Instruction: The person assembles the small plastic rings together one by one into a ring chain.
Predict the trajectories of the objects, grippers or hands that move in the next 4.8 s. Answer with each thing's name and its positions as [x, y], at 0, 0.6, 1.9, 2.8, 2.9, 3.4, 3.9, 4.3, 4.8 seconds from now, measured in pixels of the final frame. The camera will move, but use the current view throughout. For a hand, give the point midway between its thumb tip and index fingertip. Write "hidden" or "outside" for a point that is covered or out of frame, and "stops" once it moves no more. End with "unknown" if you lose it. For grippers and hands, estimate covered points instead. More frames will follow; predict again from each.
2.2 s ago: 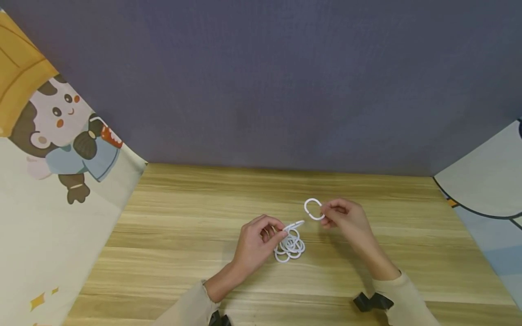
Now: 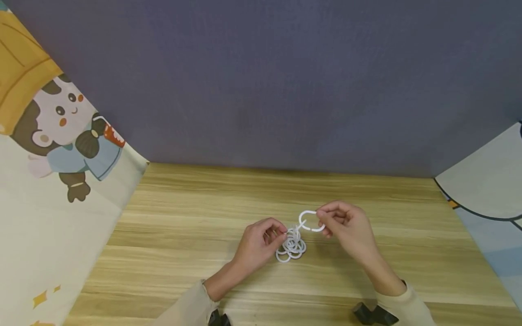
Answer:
white plastic C-shaped ring: [312, 221] [319, 224] [345, 210] [363, 206] [364, 206] [363, 208] [360, 206] [350, 200] [345, 203]
chain of white plastic rings: [291, 244] [290, 249] [287, 238] [289, 237] [286, 235] [282, 220] [275, 206] [272, 198] [271, 201]
left hand: [288, 238] [277, 249] [254, 241] [230, 226] [227, 223] [214, 217] [207, 195] [205, 187] [207, 194]
right hand: [321, 215] [329, 219] [356, 204] [373, 200] [373, 201] [373, 203] [369, 202] [360, 198] [354, 201]

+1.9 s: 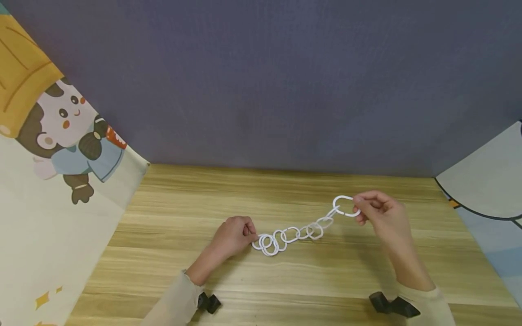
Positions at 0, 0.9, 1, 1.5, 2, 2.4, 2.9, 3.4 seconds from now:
white plastic C-shaped ring: [347, 206] [365, 203] [365, 202] [365, 204] [361, 203] [351, 197] [346, 200] [345, 201]
chain of white plastic rings: [290, 235] [291, 235] [289, 233] [284, 218] [277, 204] [274, 196] stops
left hand: [257, 239] [233, 225] [230, 222] [217, 216] [209, 194] [207, 186] [209, 193] [211, 195]
right hand: [358, 200] [374, 196] [375, 197] [374, 199] [370, 199] [362, 195] [355, 198] [354, 200]

